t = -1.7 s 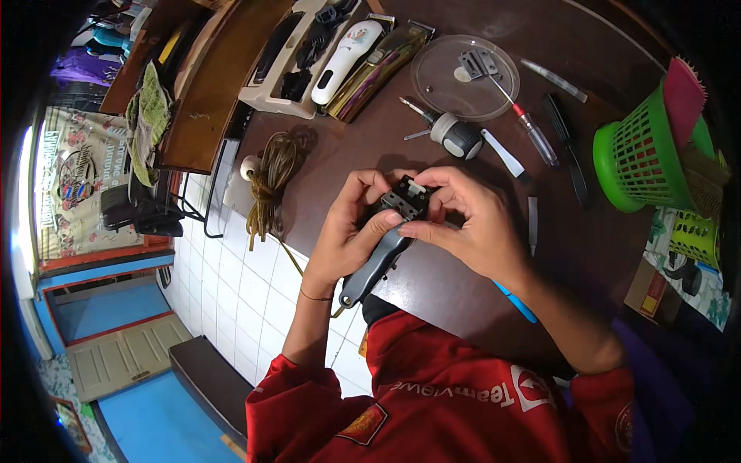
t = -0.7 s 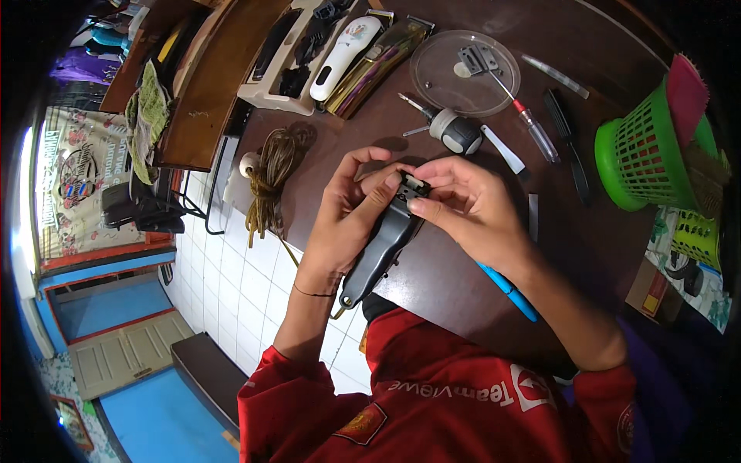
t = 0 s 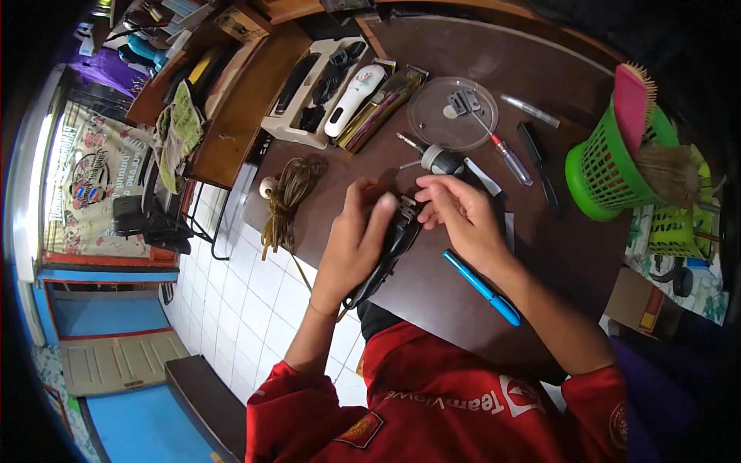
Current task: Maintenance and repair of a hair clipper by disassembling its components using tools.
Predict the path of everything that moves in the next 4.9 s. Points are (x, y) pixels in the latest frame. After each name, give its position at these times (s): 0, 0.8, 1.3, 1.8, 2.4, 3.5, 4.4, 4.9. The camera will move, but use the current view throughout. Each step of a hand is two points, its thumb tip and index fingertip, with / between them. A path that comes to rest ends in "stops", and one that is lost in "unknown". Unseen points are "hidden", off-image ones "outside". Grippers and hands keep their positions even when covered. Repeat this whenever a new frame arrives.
black corded hair clipper: (386, 255) (373, 230) (372, 228) (387, 210) (398, 224) (392, 215) (391, 210) (393, 196)
left hand: (393, 208)/(381, 185) (375, 267)/(401, 224) (383, 268)/(394, 220) (387, 237)/(407, 198) (390, 232)/(418, 196) (386, 259)/(412, 197) (389, 250)/(413, 199) (401, 237)/(412, 180)
right hand: (422, 199)/(416, 184) (432, 196)/(425, 191) (404, 258)/(410, 232) (415, 245)/(398, 232) (416, 244)/(394, 231) (418, 247)/(423, 218) (417, 245)/(422, 219) (430, 225)/(428, 197)

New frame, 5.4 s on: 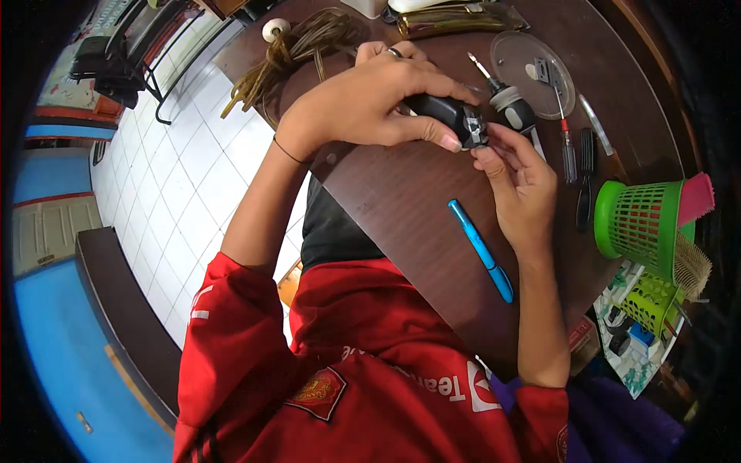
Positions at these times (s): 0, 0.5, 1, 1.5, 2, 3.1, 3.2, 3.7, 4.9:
black corded hair clipper: (431, 108) (428, 120) (432, 123) (417, 139) (426, 140) (429, 131) (430, 131) (443, 121) (463, 135)
left hand: (445, 151)/(464, 102) (438, 158)/(468, 105) (438, 162)/(469, 107) (439, 188)/(453, 132) (433, 187)/(451, 131) (438, 182)/(461, 128) (438, 186)/(461, 123) (462, 189)/(469, 102) (456, 188)/(448, 118)
right hand: (478, 151)/(483, 126) (463, 152)/(479, 125) (458, 151)/(476, 126) (464, 167)/(466, 145) (462, 182)/(464, 149) (468, 166)/(461, 142) (471, 164)/(466, 137) (479, 157)/(481, 125) (485, 153)/(485, 131)

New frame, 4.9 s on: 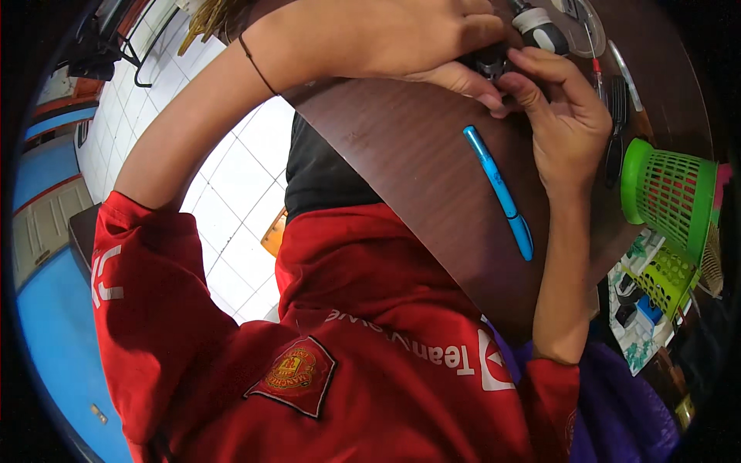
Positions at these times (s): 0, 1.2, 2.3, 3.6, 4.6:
black corded hair clipper: (480, 52) (478, 48) (419, 66) (403, 64) (403, 64)
metal clipper blade: (571, 8) (571, 8) (571, 8) (571, 8) (545, 31)
blue pen: (501, 192) (511, 190) (528, 169) stops
left hand: (473, 114)/(460, 32) (470, 112)/(490, 48) (452, 138)/(473, 48) (414, 35)/(406, 38) (472, 76)/outside
right hand: (509, 77)/(508, 51) (499, 101)/(488, 52) (494, 123)/(510, 65) (583, 102)/(604, 98) (560, 36)/(554, 21)

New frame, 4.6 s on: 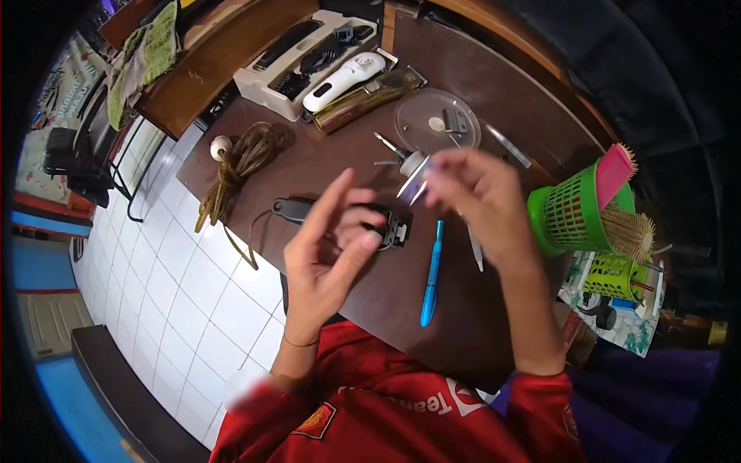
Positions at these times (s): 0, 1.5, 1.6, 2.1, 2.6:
black cleaning brush: hidden (408, 285) (426, 249) (434, 253) (462, 258)
metal clipper blade: (415, 181) (403, 245) (402, 274) (394, 275) (422, 282)
left hand: (376, 236)/(352, 175) (373, 286)/(405, 217) (380, 294)/(405, 224) (356, 295)/(405, 225) (413, 290)/(419, 223)
right hand: (428, 174)/(426, 159) (429, 319)/(419, 275) (438, 303)/(431, 258) (443, 314)/(436, 266) (457, 325)/(451, 276)

